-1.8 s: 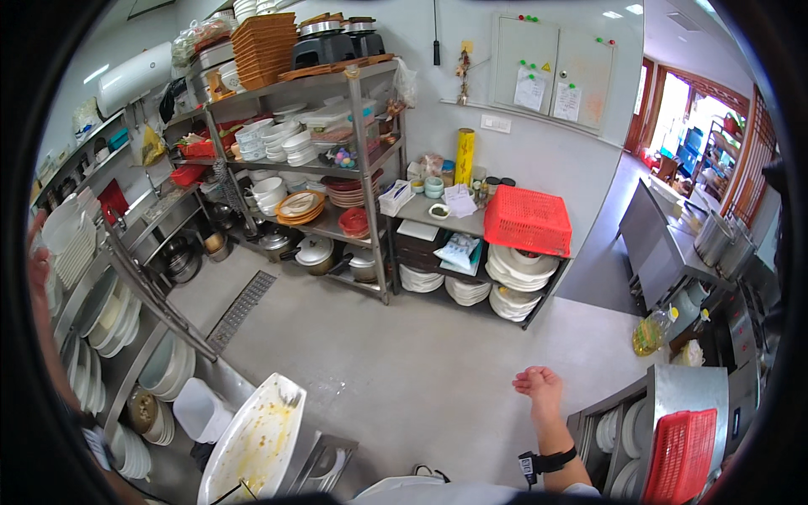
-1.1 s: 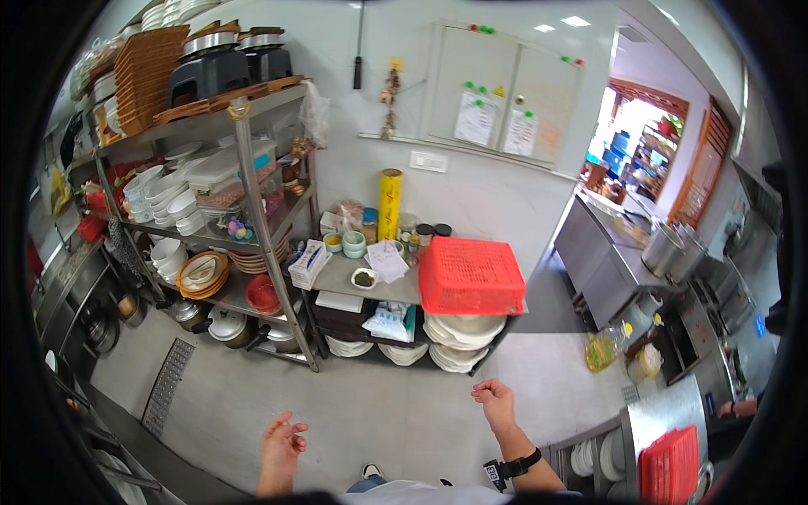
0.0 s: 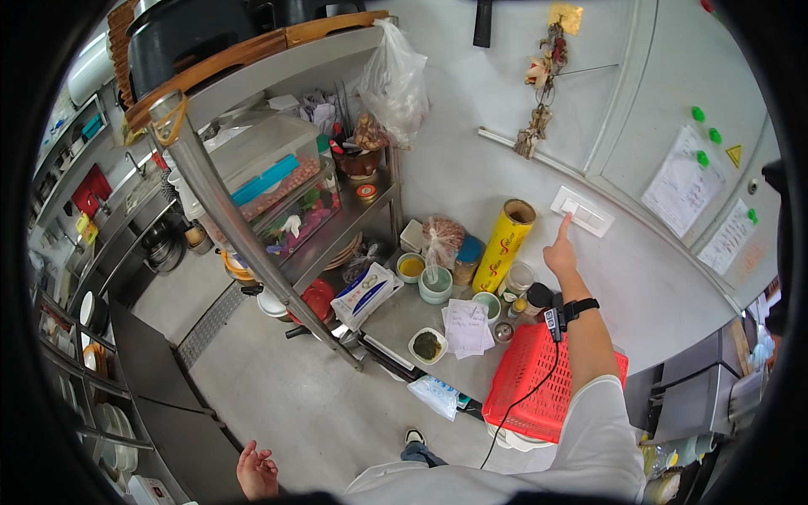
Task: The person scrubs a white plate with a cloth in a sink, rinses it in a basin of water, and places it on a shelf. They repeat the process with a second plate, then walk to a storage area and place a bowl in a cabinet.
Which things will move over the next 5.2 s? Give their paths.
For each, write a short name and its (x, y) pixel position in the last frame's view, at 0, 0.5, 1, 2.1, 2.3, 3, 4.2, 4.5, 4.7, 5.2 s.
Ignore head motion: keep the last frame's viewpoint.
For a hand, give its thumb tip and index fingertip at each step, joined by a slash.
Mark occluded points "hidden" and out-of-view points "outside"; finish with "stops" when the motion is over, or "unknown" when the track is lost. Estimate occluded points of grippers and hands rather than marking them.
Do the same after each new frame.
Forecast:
left hand: (249, 451)/(251, 441) (260, 429)/(260, 420) (221, 401)/(222, 394) (143, 367)/(145, 364) (140, 365)/(142, 363) (112, 334)/(114, 333) (93, 330)/(100, 341) (94, 334)/(100, 343) (97, 330)/(103, 338) (112, 321)/(120, 327)
right hand: (551, 249)/(574, 213) (549, 245)/(575, 214) (487, 289)/(498, 266) (180, 272)/(181, 276) (168, 273)/(171, 276) (146, 254)/(146, 253) (100, 292)/(103, 291) (100, 306)/(104, 306) stops

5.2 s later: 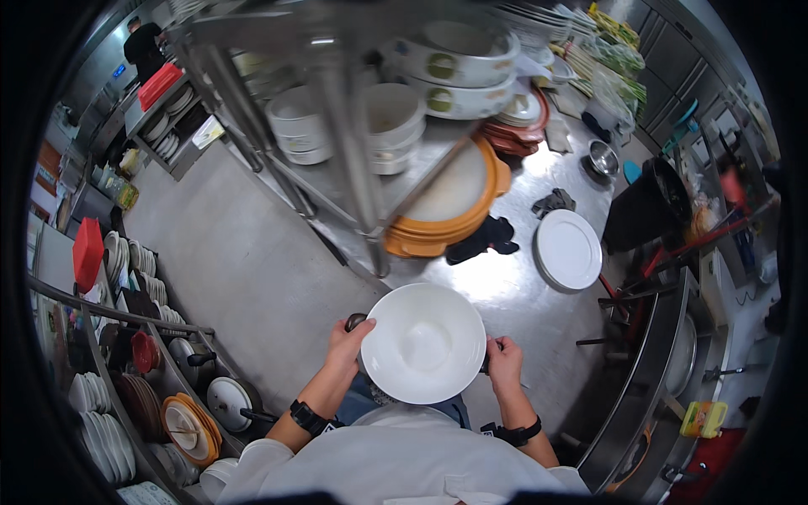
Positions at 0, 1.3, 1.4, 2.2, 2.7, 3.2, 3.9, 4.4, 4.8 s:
large white bowl: (423, 342) (142, 241) (140, 241) (108, 195) (98, 188) (91, 177) (84, 175) (75, 182) (68, 190)
dark two-handled clay pot: (422, 350) (156, 249) (154, 249) (115, 201) (103, 191) (95, 179) (86, 177) (78, 183) (72, 193)
left hand: (370, 321)/(360, 319) (137, 269)/(141, 278) (135, 270)/(139, 279) (103, 218)/(105, 223) (94, 210)/(95, 217) (88, 194)/(89, 199) (81, 192)/(82, 197) (74, 197)/(75, 204) (68, 205)/(69, 212)
right hand: (487, 338)/(486, 346) (184, 205)/(194, 207) (180, 205)/(189, 207) (137, 166)/(140, 168) (119, 164)/(122, 165) (111, 155)/(113, 156) (96, 158)/(97, 158) (87, 167)/(88, 167) (76, 181)/(78, 181)

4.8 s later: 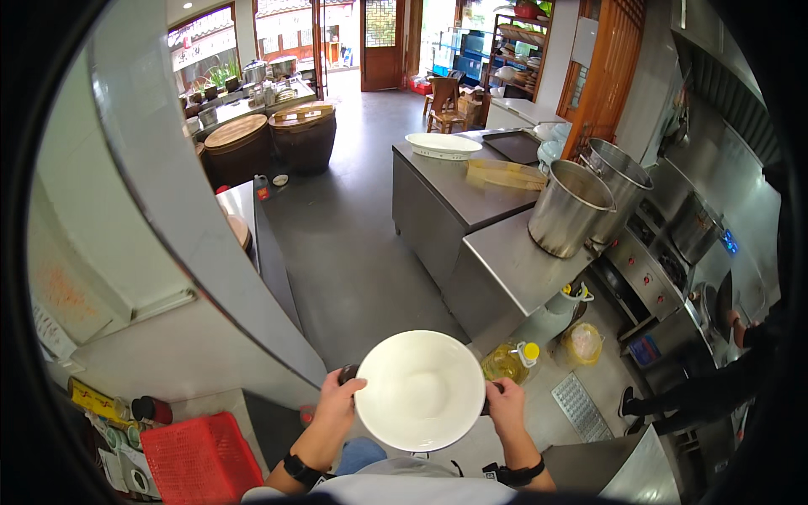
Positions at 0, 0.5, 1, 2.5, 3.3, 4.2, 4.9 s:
large white bowl: (419, 390) (373, 286) (360, 215) (276, 129) (228, 136) (168, 168) (127, 191)
dark two-handled clay pot: (417, 395) (373, 287) (362, 214) (276, 128) (228, 135) (168, 166) (127, 189)
left hand: (362, 381)/(353, 368) (327, 286)/(322, 283) (326, 219)/(321, 218) (259, 135)/(253, 140) (216, 143)/(212, 149) (163, 170)/(161, 177) (123, 194)/(121, 203)
right hand: (484, 383)/(485, 387) (425, 271)/(430, 278) (401, 200)/(406, 207) (292, 118)/(295, 121) (238, 125)/(241, 127) (168, 161)/(171, 163) (128, 184)/(130, 185)

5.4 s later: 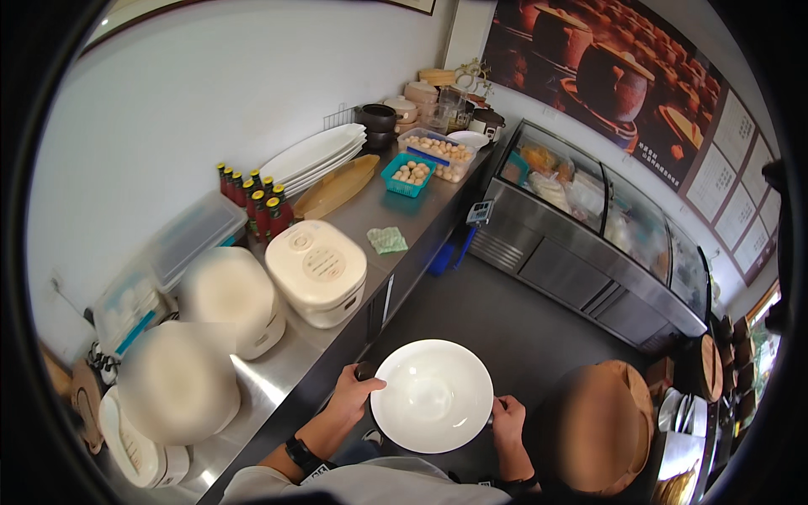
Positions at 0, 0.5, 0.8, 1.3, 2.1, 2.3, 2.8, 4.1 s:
large white bowl: (432, 395) (470, 304) (456, 260) (416, 221) (393, 218) (395, 213) (395, 209) (414, 228)
dark two-handled clay pot: (429, 399) (469, 307) (457, 262) (417, 221) (398, 217) (400, 212) stops
left hand: (385, 383)/(374, 365) (434, 292)/(418, 286) (425, 257)/(408, 253) (391, 223)/(375, 223) (372, 220)/(356, 220) (375, 224)/(358, 218) (380, 223)/(371, 224) (442, 246)/(419, 256)
right hand: (493, 398)/(492, 404) (515, 309)/(515, 316) (495, 258)/(495, 262) (449, 220)/(448, 219) (423, 214)/(420, 216) (424, 206)/(421, 202) (418, 203)/(415, 198) (424, 211)/(405, 208)

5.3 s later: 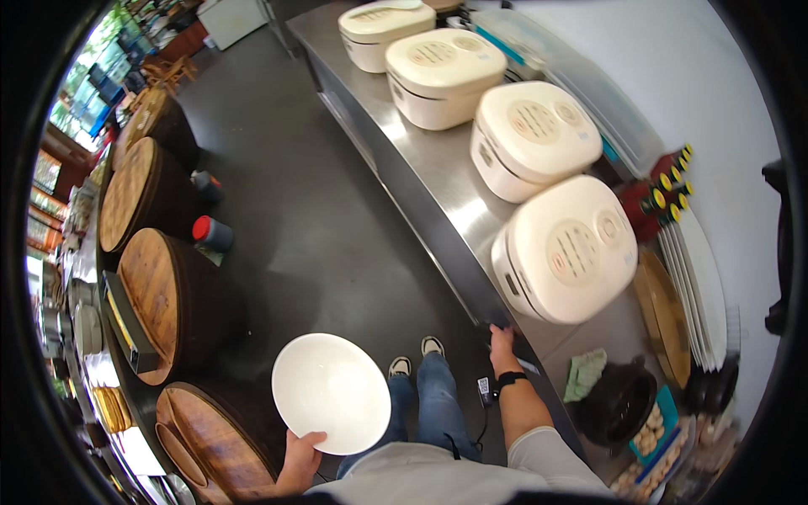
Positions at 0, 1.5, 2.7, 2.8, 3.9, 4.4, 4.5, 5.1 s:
large white bowl: (331, 393) (361, 394) (411, 325) (412, 324) (435, 310) (438, 310) (438, 309) (442, 281)
stainless steel sliding cabinet door: (442, 263) (409, 201) (444, 185) stops
left hand: (325, 436)/(313, 408) (359, 426)/(349, 404) (397, 349)/(390, 339) (397, 346)/(391, 336) (409, 323)/(405, 314) (409, 322)/(406, 312) (408, 321)/(405, 311) (411, 290)/(408, 279)
right hand: (490, 325)/(505, 322) (430, 246)/(449, 235) (461, 307)/(466, 298) (463, 301)/(468, 293) (477, 292)/(485, 285) (493, 263)/(493, 270) (490, 261)/(487, 265) (471, 269)/(461, 273)

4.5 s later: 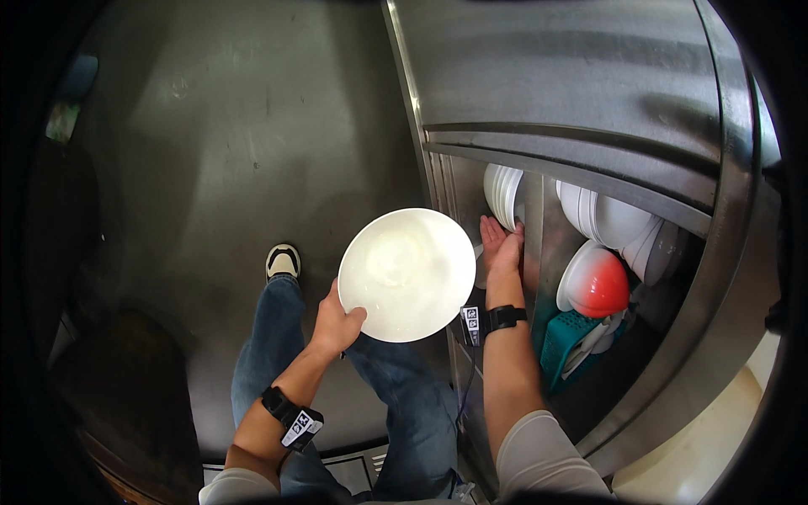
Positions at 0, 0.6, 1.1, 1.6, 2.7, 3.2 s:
large white bowl: (407, 275) (441, 244) (488, 237) (490, 233) (500, 206) hidden
stainless steel sliding cabinet door: (562, 78) (562, 78) (562, 78) (562, 78) (562, 78) (540, 37)
left hand: (357, 308)/(352, 278) (389, 272)/(382, 232) (457, 246)/(448, 224) (455, 233)/(452, 206) (496, 185)/(493, 125) (582, 245)/(625, 191)
right hand: (518, 223)/(502, 218) (490, 229)/(466, 222) (504, 227)/(478, 212) (507, 224)/(483, 207) (506, 230)/(494, 217) (442, 300)/(436, 283)

